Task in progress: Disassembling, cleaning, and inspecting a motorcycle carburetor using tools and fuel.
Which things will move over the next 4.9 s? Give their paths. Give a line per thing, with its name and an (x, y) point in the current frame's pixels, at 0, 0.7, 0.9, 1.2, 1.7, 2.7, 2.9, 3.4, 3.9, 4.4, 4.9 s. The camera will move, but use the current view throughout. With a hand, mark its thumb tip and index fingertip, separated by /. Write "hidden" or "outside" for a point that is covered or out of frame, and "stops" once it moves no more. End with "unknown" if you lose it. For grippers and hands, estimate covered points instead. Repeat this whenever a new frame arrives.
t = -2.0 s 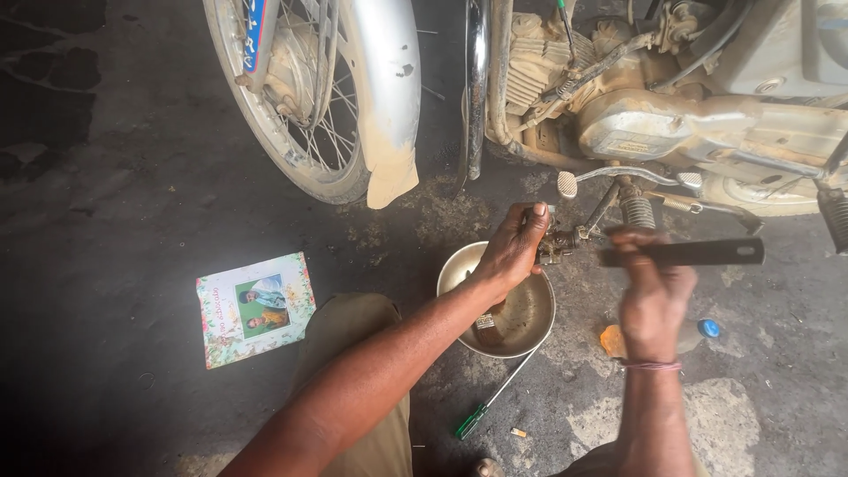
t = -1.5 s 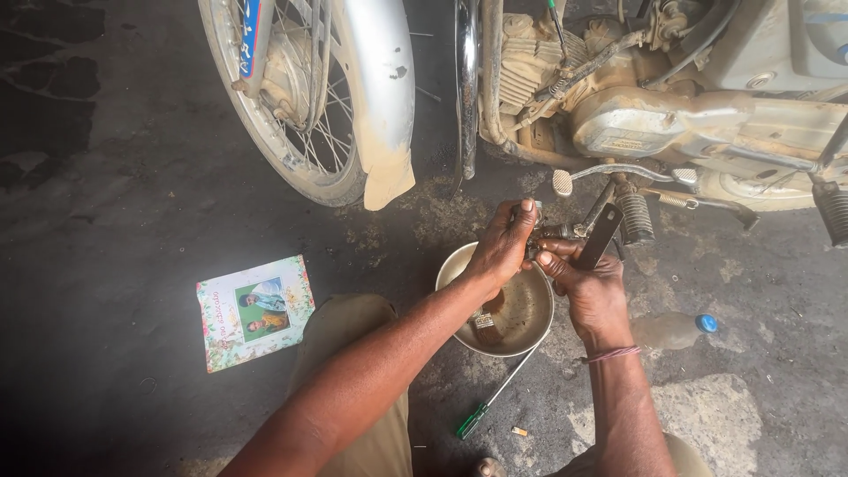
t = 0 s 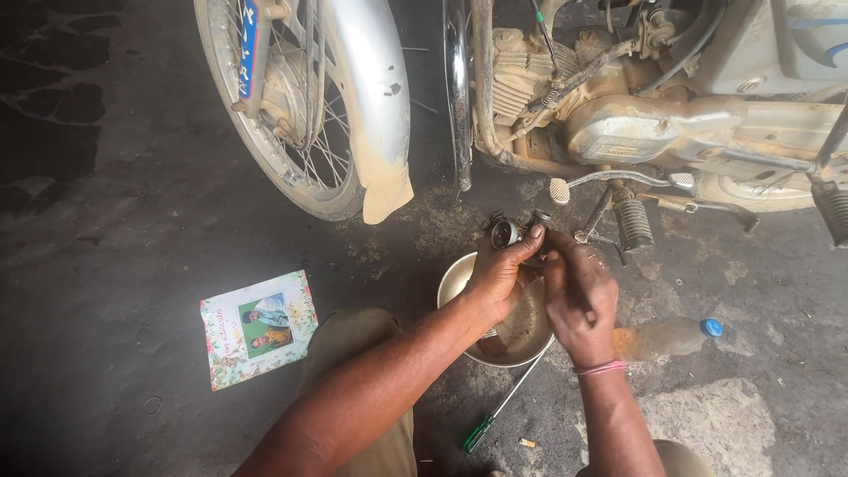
metal carburetor body: (519, 236) (522, 251) (537, 265) (534, 270) (532, 268) (533, 261) (532, 263) (534, 260) (539, 262) (527, 256) (520, 257)
flat steel ruler: hidden (646, 273) (627, 279) (626, 279) (620, 288) (624, 297) (614, 300) (629, 289) (635, 286) (603, 286) (593, 287)
left hand: (537, 230)/(536, 230) (526, 227)/(538, 235) (538, 238)/(550, 251) (539, 239)/(550, 257) (540, 238)/(553, 252) (546, 225)/(554, 247) (549, 228)/(554, 248) (545, 220)/(552, 249) (542, 230)/(545, 235) (519, 221)/(537, 231) (514, 234)/(528, 232)
right hand: (556, 254)/(556, 234) (587, 244)/(590, 231) (573, 256)/(576, 237) (570, 258)/(565, 242) (570, 261)/(566, 248) (577, 266)/(573, 253) (576, 265)/(568, 254) (576, 267)/(572, 250) (578, 264)/(573, 249) (564, 259)/(560, 249) (550, 264)/(543, 256)

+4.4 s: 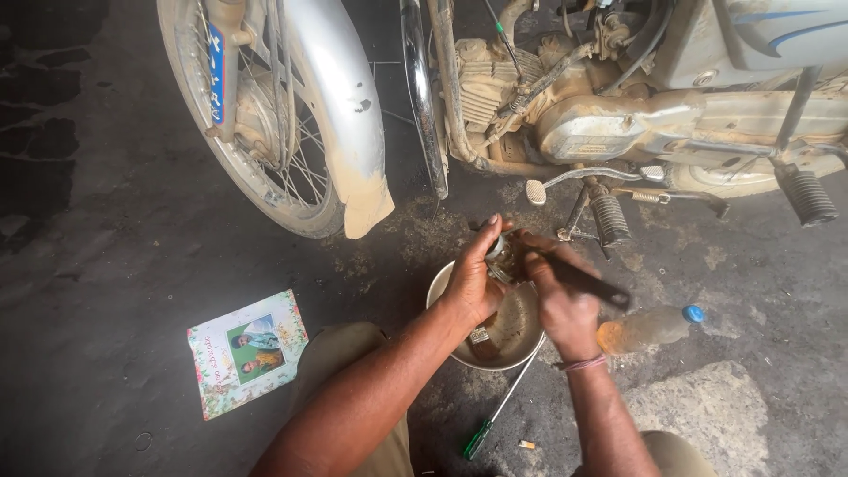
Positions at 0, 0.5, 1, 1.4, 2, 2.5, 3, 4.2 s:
metal carburetor body: (506, 254) (500, 256) (501, 257) (504, 251) (510, 248) (498, 250) (493, 269) (508, 268)
flat steel ruler: (579, 278) (569, 280) (575, 274) (567, 277) (578, 261) (590, 374) hidden (559, 454)
dark-handled cleaning brush: (477, 335) (477, 335) (477, 335) (477, 335) (477, 335) (477, 335) hidden (565, 273)
left hand: (495, 221)/(514, 230) (492, 234)/(506, 231) (494, 240)/(506, 232) (493, 237)/(508, 221) (495, 220)/(515, 226) (486, 215)/(494, 229) (483, 234)/(490, 248) (498, 235)/(503, 248)
right hand: (541, 255)/(537, 245) (528, 261)/(521, 253) (525, 264)/(519, 253) (527, 266)/(520, 254) (530, 258)/(529, 249) (575, 358)/(581, 360) (492, 335)/(499, 336) (545, 256)/(541, 257)

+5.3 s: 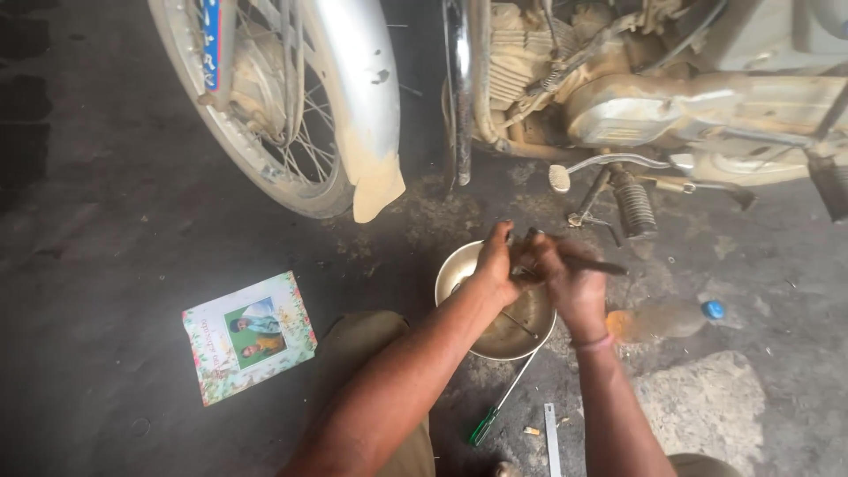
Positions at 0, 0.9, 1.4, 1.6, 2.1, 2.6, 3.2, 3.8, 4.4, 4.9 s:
metal carburetor body: (523, 256) (538, 247) (544, 242) (547, 243) (552, 201) (546, 211) (546, 210) (549, 179) (585, 113) (613, 99)
dark-handled cleaning brush: (576, 261) (639, 253) (641, 243) (635, 235) (641, 207) (629, 224) (635, 222) (660, 183) (732, 137) (772, 132)
left hand: (510, 224)/(528, 241) (532, 211)/(545, 229) (535, 220)/(546, 223) (537, 224)/(548, 223) (543, 182)/(542, 184) (539, 187)/(541, 191) (535, 185)/(541, 192) (540, 150)/(551, 165) (577, 76)/(583, 92) (603, 50)/(597, 60)
right hand: (552, 238)/(547, 241) (598, 227)/(592, 228) (605, 212)/(593, 225) (594, 206)/(583, 213) (607, 180)/(602, 194) (590, 194)/(587, 200) (592, 202)/(591, 203) (613, 163)/(607, 167) (648, 103)/(641, 120) (684, 77)/(679, 98)

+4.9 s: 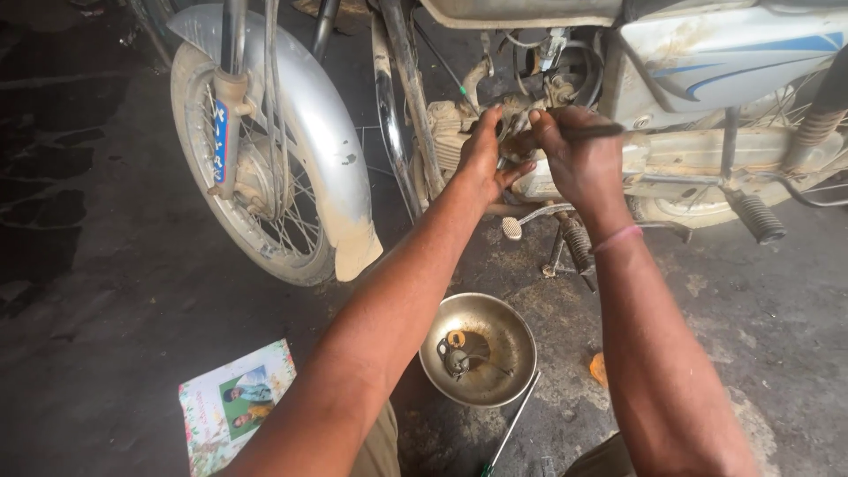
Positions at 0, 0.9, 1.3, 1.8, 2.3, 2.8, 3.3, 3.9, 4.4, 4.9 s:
metal carburetor body: (515, 142) (528, 159) (518, 156) (532, 179) (529, 180) (512, 202) (511, 218) (506, 226) (502, 230) (494, 224)
dark-handled cleaning brush: (567, 135) (599, 159) (494, 329) (471, 319) (580, 227) (594, 209) (591, 205) (573, 217) (562, 207) (547, 215)
left hand: (494, 108)/(502, 117) (518, 122)/(528, 135) (509, 125)/(524, 150) (524, 150)/(531, 168) (522, 145)/(532, 160) (497, 170)/(514, 187) (495, 190)/(516, 208) (490, 202)/(505, 222) (488, 202)/(504, 219) (483, 197)/(503, 213)
right hand: (538, 116)/(544, 131) (573, 134)/(574, 142) (482, 323)/(507, 313) (460, 335)/(474, 344) (556, 239)/(564, 234) (565, 189)/(562, 190) (553, 192)/(551, 195) (540, 207)/(536, 212) (529, 205)/(525, 206) (523, 203)/(523, 209)

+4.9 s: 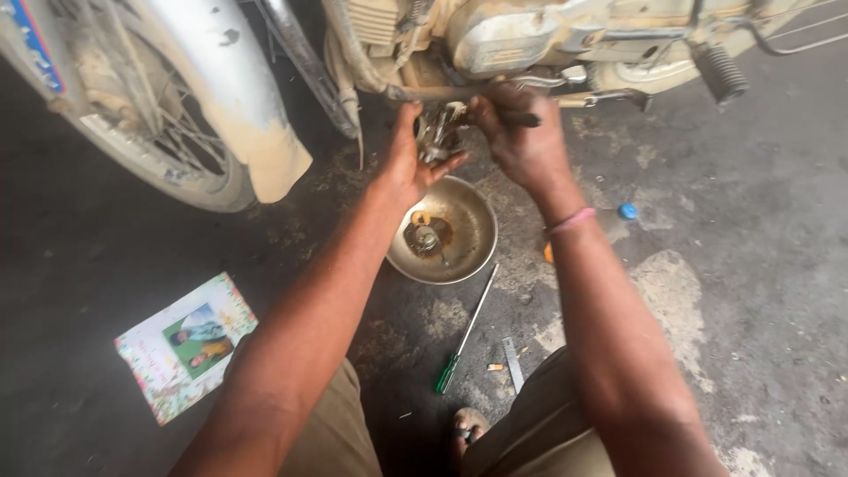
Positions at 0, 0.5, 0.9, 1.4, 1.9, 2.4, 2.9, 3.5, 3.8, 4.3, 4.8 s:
metal carburetor body: (439, 134) (443, 130) (448, 118) (458, 151) (439, 166) (448, 183) (440, 187) (429, 185) (423, 174) (419, 177) (419, 168)
dark-handled cleaning brush: (501, 117) (520, 122) (585, 94) (515, 113) (489, 129) (489, 145) (483, 153) (461, 199) (466, 192) (468, 177) (480, 210)
left hand: (420, 98)/(449, 117) (427, 106)/(448, 123) (463, 155)/(448, 89) (458, 180)/(456, 110) (438, 164)/(450, 156) (453, 140)/(461, 168) (434, 142)/(448, 157) (414, 169)/(427, 164) (406, 148)/(417, 151) (404, 150)/(420, 157) (395, 144)/(411, 149)
right hand: (470, 104)/(471, 111) (487, 118)/(480, 124) (533, 71)/(523, 77) (497, 86)/(493, 99) (470, 120)/(469, 135) (464, 145)/(460, 151) (475, 134)/(467, 143) (444, 184)/(444, 167) (445, 185)/(446, 170) (441, 177)/(443, 162) (464, 210)/(475, 216)

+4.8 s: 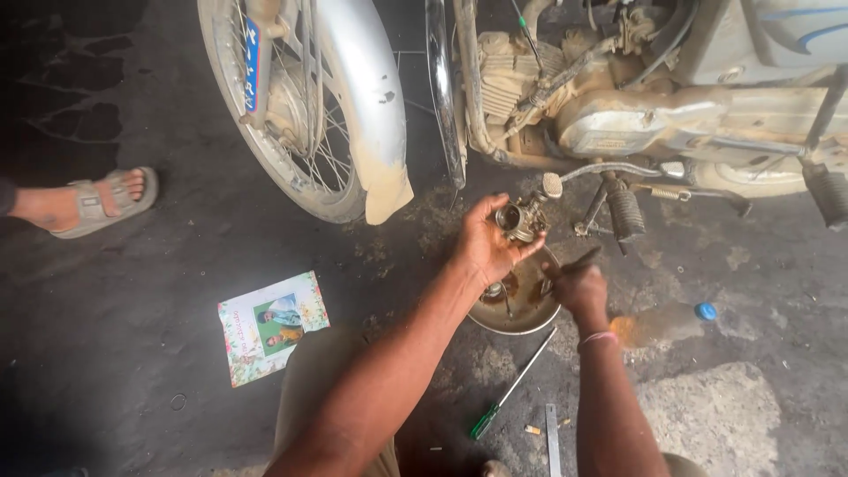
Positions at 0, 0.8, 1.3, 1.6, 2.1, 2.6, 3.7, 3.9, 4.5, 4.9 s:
metal carburetor body: (522, 219) (517, 222) (503, 249) (488, 216) (509, 235) (524, 241) (528, 242) stops
dark-handled cleaning brush: (567, 270) (512, 279) stops
plastic fuel bottle with blue cap: (661, 323) (661, 323) (671, 317) outside (748, 139) (601, 153) (536, 164) (530, 164) (516, 172) (507, 177)
left hand: (507, 194)/(517, 200) (516, 196)/(523, 203) (500, 230)/(503, 231) (496, 194)/(495, 203) (514, 221)/(522, 226) (516, 212)/(533, 236) (518, 214)/(537, 243) (518, 215)/(539, 239) stops
right hand: (548, 266)/(556, 274) (553, 305)/(560, 297) (668, 350)/(672, 340) (801, 270)/(779, 231) (634, 183)/(639, 174) (585, 201)/(607, 179) (581, 197)/(608, 182) (577, 200)/(608, 179) (557, 206)/(591, 182) (556, 205)/(596, 175)

